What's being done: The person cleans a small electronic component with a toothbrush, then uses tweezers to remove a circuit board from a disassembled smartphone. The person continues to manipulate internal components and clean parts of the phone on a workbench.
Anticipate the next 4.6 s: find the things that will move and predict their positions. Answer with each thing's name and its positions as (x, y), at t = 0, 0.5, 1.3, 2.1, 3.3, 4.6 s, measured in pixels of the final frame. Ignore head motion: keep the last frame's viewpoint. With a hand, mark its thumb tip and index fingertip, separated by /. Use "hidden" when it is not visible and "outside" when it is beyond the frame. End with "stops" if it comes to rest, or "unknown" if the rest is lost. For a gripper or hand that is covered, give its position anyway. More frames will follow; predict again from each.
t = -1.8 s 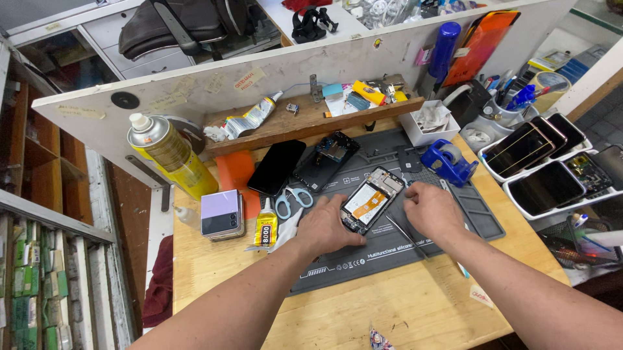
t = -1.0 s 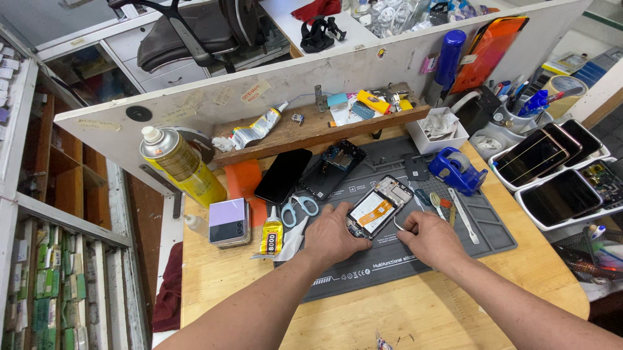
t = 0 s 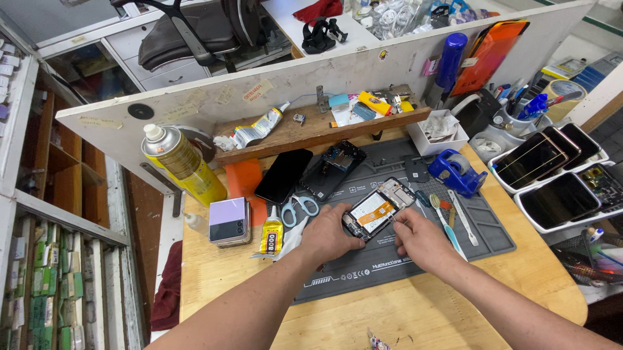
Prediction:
metal tweezers: hidden hidden hidden hidden (381, 274) (377, 233)
left hand: (363, 247)/(349, 207) (353, 237)/(347, 206) (360, 245)/(348, 209) (359, 245)/(348, 211) (364, 245)/(348, 210) (357, 230)/(347, 208)
right hand: (396, 225)/(394, 228) (382, 233)/(382, 236) (380, 246)/(379, 241) (376, 241)/(378, 242) (374, 245)/(371, 249) (380, 237)/(380, 233)

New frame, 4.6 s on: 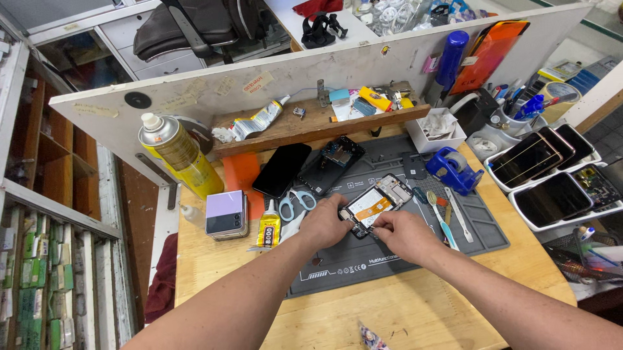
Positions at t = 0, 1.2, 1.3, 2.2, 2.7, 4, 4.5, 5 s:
metal tweezers: (376, 227) hidden hidden (367, 221) hidden (414, 200) (411, 199) (407, 203)
left hand: (353, 226)/(343, 203) (353, 226)/(345, 204) (352, 226)/(344, 204) (348, 225)/(345, 204) (349, 226)/(345, 205) (359, 239)/(346, 205) stops
right hand: (376, 233)/(376, 230) (375, 234)/(372, 229) (373, 234)/(371, 230) (367, 228)/(365, 220) (366, 228)/(362, 224) (407, 207)/(407, 200) (403, 208)/(402, 198) (402, 209)/(404, 204)

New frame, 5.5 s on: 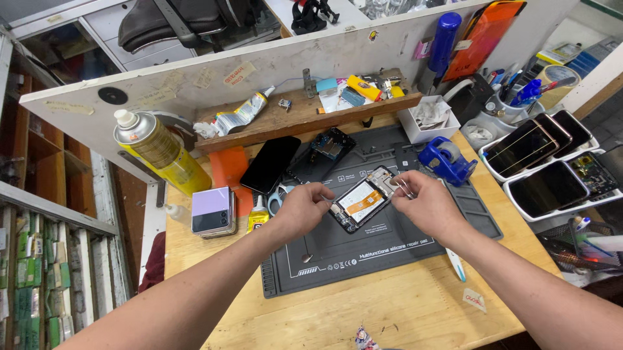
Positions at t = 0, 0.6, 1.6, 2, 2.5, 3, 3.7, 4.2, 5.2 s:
metal tweezers: (405, 189) (391, 188) (366, 226) (375, 209) (394, 202) hidden hidden hidden hidden
left hand: (331, 205)/(332, 199) (353, 219)/(353, 218) (344, 224)/(350, 213) (348, 227)/(351, 214) (352, 236)/(339, 194) (340, 224)/(341, 194) (342, 221)/(343, 194) (341, 218)/(344, 193) (336, 206)/(344, 196)
right hand: (395, 200)/(392, 187) (374, 198)/(371, 189) (354, 231)/(356, 235) (360, 215)/(362, 218) (382, 205)/(383, 209) (421, 174)/(410, 174) (358, 229)/(360, 223) (363, 226)/(363, 222) (352, 228)/(354, 222)

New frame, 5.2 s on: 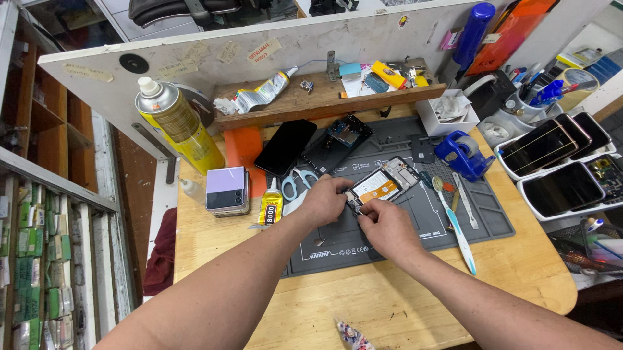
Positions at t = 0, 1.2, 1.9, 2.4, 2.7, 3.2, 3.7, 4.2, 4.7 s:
metal tweezers: hidden (358, 214) (389, 211) (411, 210) (402, 209) (423, 231) stops
small circuit board with thin wire: (354, 203) (354, 203) (360, 210) (358, 213) (339, 193) (360, 165) (361, 161) (368, 160) (357, 161)
left hand: (345, 196)/(353, 186) (348, 199)/(353, 187) (350, 214)/(353, 201) (347, 220)/(347, 213) (332, 192)/(336, 197) (339, 165)/(343, 174) (342, 156)/(350, 171) (346, 165)/(339, 164) (347, 166)/(347, 170)
right hand: (361, 219)/(362, 213) (360, 220)/(367, 215) (372, 216)/(374, 213) (407, 214)/(411, 211) (403, 200)/(409, 193) (370, 165)/(362, 160) (377, 159)/(370, 160) (384, 157)/(379, 160) (429, 205)/(443, 199)

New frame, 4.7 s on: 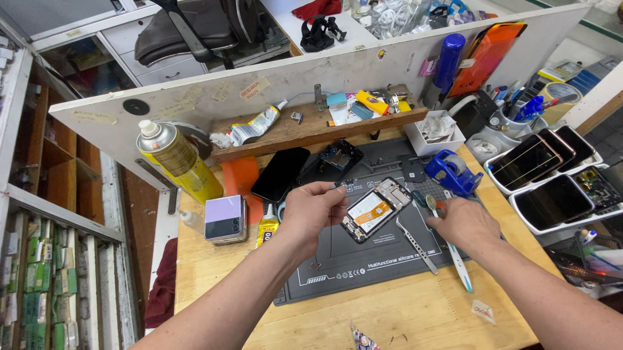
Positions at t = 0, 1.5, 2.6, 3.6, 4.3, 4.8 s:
white and teal toothbrush: (450, 243) (318, 209) (55, 138) (62, 137) outside outside
small circuit board with thin wire: (348, 185) (306, 194) (222, 189) (208, 199) (150, 229) (127, 221)
left hand: (342, 189)/(342, 192) (299, 193)/(303, 197) (212, 188)/(218, 176) (197, 198)/(205, 186) (138, 228)/(146, 215) (116, 227)/(123, 218)
right hand: (428, 223)/(442, 215) (310, 192)/(314, 203) (205, 128)/(181, 108) (203, 125)/(180, 112) (178, 219)/(141, 200) (157, 212)/(117, 190)

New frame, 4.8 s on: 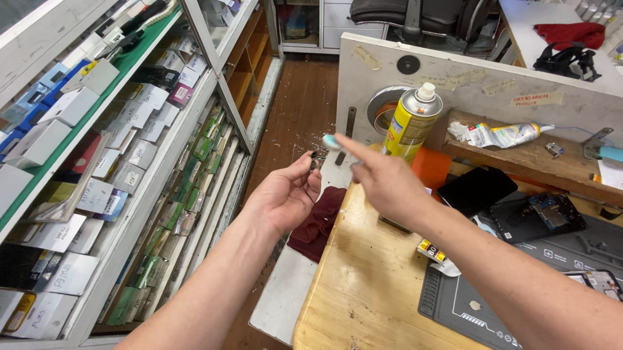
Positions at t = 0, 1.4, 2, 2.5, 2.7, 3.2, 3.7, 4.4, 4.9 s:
white and teal toothbrush: (334, 143) (412, 203) (435, 218) (410, 211) (377, 184) (422, 183) (461, 189) (466, 188) (469, 187)
small circuit board with thin wire: (314, 160) (377, 190) (401, 200) (352, 191) (320, 202) (374, 175) (421, 184) (413, 196) (413, 196)
left hand: (305, 160)/(311, 155) (370, 184)/(372, 178) (389, 191)/(389, 184) (345, 191)/(343, 184) (315, 201)/(312, 194) (362, 174)/(364, 167) (412, 177)/(410, 186) (398, 187)/(401, 191) (399, 190)/(404, 193)
right hand: (354, 171)/(336, 134) (387, 200)/(390, 203) (414, 206)/(415, 209) (395, 229)/(397, 234) (361, 206)/(360, 204) (390, 183)/(388, 188) (427, 191)/(425, 186) (429, 195)/(420, 191) (430, 196)/(422, 192)

